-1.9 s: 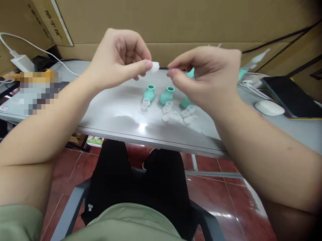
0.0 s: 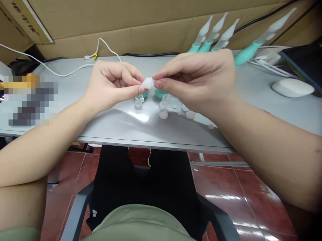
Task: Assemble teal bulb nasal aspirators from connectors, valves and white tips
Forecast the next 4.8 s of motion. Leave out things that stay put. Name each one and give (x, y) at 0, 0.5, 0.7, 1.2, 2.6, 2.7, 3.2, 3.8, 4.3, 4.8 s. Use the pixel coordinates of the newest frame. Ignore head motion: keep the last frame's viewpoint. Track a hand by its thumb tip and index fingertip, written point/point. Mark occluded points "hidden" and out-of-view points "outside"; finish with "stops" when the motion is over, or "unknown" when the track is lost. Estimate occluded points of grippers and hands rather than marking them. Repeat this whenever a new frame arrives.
white cone tip: (148, 83) (148, 82) (149, 84) (150, 86) (151, 90) (151, 89) (153, 92) (150, 80) (153, 81) (151, 85)
left hand: (148, 94)/(138, 90) (145, 94)/(138, 88) (147, 95)/(140, 87) (146, 95)/(142, 85) (148, 97)/(147, 91) (150, 97)/(147, 91) (150, 100)/(151, 95) (147, 89)/(145, 78) (149, 94)/(149, 79) (146, 94)/(148, 84)
right hand: (151, 81)/(151, 80) (150, 80)/(152, 81) (147, 85)/(154, 83) (150, 86)/(156, 83) (153, 89)/(154, 88) (153, 89)/(154, 88) (153, 93)/(155, 91) (151, 82)/(155, 83) (160, 78)/(157, 84) (149, 93)/(154, 81)

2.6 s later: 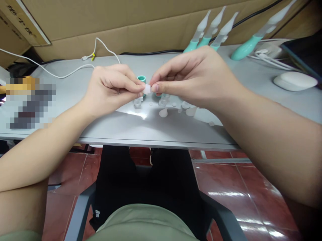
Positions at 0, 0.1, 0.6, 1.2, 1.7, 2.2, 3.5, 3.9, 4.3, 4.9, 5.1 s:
white cone tip: (146, 89) (147, 89) (147, 91) (145, 80) (147, 81) (147, 84) (140, 104) (138, 111) stops
clear plastic connector: (138, 102) (138, 102) (138, 102) (138, 102) (138, 102) (138, 102) (138, 102) (138, 102) (141, 100) (140, 94) (140, 84)
small translucent round cap: (151, 104) (151, 104) (151, 104) (151, 104) (151, 104) (151, 104) (151, 104) (151, 104) (152, 105) (151, 94) (155, 77)
left hand: (144, 96)/(143, 90) (146, 96)/(143, 90) (146, 99)/(147, 94) (143, 89)/(141, 77) (146, 93)/(144, 79) (142, 94)/(143, 84) (143, 106)/(149, 104) (139, 115)/(144, 115) (144, 95)/(145, 96) (146, 96)/(143, 89) (150, 82)/(142, 73)
right hand: (149, 89)/(150, 88) (149, 89)/(150, 87) (149, 92)/(151, 90) (145, 81)/(151, 82) (156, 77)/(153, 83) (143, 93)/(149, 80) (152, 97)/(158, 99) (151, 101)/(158, 104) (154, 102)/(160, 105) (154, 94)/(153, 98) (157, 77)/(157, 81)

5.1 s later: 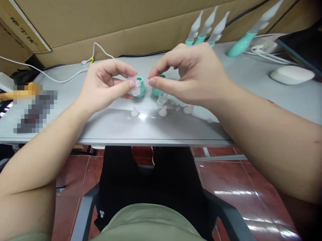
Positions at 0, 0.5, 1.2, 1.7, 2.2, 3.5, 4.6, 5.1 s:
clear plastic connector: (135, 86) (136, 85) (135, 88) (134, 93) (136, 95) (137, 96) (140, 91) (142, 57)
small translucent round cap: (149, 80) (146, 80) (139, 87) (138, 92) (139, 95) (140, 95) (142, 90) (143, 54)
left hand: (142, 86)/(134, 77) (140, 82)/(136, 73) (142, 86)/(136, 76) (141, 94)/(137, 80) (143, 97)/(139, 83) (137, 86)/(142, 68) (144, 85)/(145, 82) (139, 42)/(137, 49)
right hand: (147, 81)/(148, 84) (143, 84)/(146, 82) (134, 90)/(140, 84) (134, 96)/(140, 91) (134, 99)/(142, 92) (139, 97)/(136, 88) (141, 91)/(141, 90) (145, 65)/(144, 64)

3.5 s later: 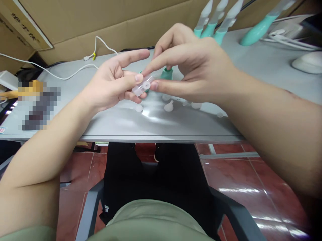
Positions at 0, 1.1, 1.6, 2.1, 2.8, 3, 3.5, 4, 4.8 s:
clear plastic connector: (143, 86) (146, 80) (150, 37) (158, 47) (159, 48) (156, 50) (154, 54) (155, 56) (155, 59)
teal bulb: (147, 90) (147, 90) (147, 90) (142, 79) (134, 61) (132, 62) (131, 65) (133, 65) (135, 65)
small translucent round cap: (146, 85) (149, 78) (152, 33) (160, 44) (160, 44) (158, 47) (157, 51) (158, 53) (157, 57)
left hand: (144, 75)/(149, 54) (152, 73)/(153, 70) (147, 16)/(144, 28) unknown
right hand: (146, 86)/(142, 77) (148, 80)/(148, 79) (154, 47)/(153, 46) (161, 55)/(166, 41) (157, 58)/(161, 46) (153, 60)/(159, 46) (153, 60)/(153, 55) (155, 60)/(154, 60) (152, 64)/(151, 65)

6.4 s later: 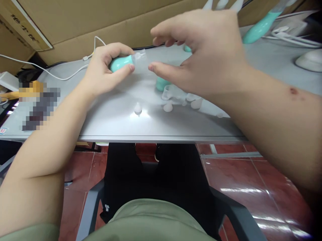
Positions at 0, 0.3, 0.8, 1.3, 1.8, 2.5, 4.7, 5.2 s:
white cone tip: (138, 108) (141, 107) (151, 56) (151, 54) (152, 60) (156, 62) (127, 41) (127, 41)
clear plastic connector: (139, 55) (137, 55) (137, 64) (138, 63) (140, 64) (144, 66) (132, 58) (132, 58)
teal bulb: (121, 64) (123, 64) (123, 78) (122, 76) (122, 72) (125, 73) hidden (134, 82)
small translucent round cap: (139, 55) (136, 55) (134, 61) (136, 60) (138, 62) (145, 64) hidden hidden
small translucent valve: (184, 104) (184, 104) (184, 104) (184, 104) (184, 104) (184, 104) (184, 104) (181, 96)
left hand: (136, 67)/(134, 60) (137, 71)/(130, 60) (134, 72)/(133, 73) (139, 71)/(136, 74) (141, 70)/(136, 77) (140, 77)/(143, 67) (166, 100)/(179, 91) (165, 106)/(173, 109)
right hand: (150, 66)/(145, 43) (144, 105)/(141, 107) (151, 56)/(150, 54) (147, 58)/(153, 49) (149, 65)/(147, 57) (151, 62)/(151, 62) unknown

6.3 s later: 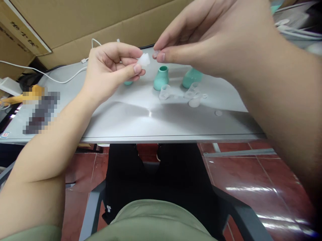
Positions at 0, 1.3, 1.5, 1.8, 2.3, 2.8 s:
white cone tip: (144, 60) (146, 58) (146, 61) (147, 62) (146, 68) (149, 68)
small translucent valve: (157, 54) (152, 56) (152, 58) (152, 60) (151, 67) hidden
left hand: (145, 70)/(139, 55) (150, 73)/(140, 56) (150, 72)/(140, 58) (147, 75)/(139, 61) (150, 84)/(141, 67) (151, 83)/(142, 70)
right hand: (154, 55)/(154, 49) (152, 52)/(151, 56) (148, 59)/(150, 57) (148, 61)/(151, 57) (146, 68)/(144, 59) (145, 71)/(149, 63)

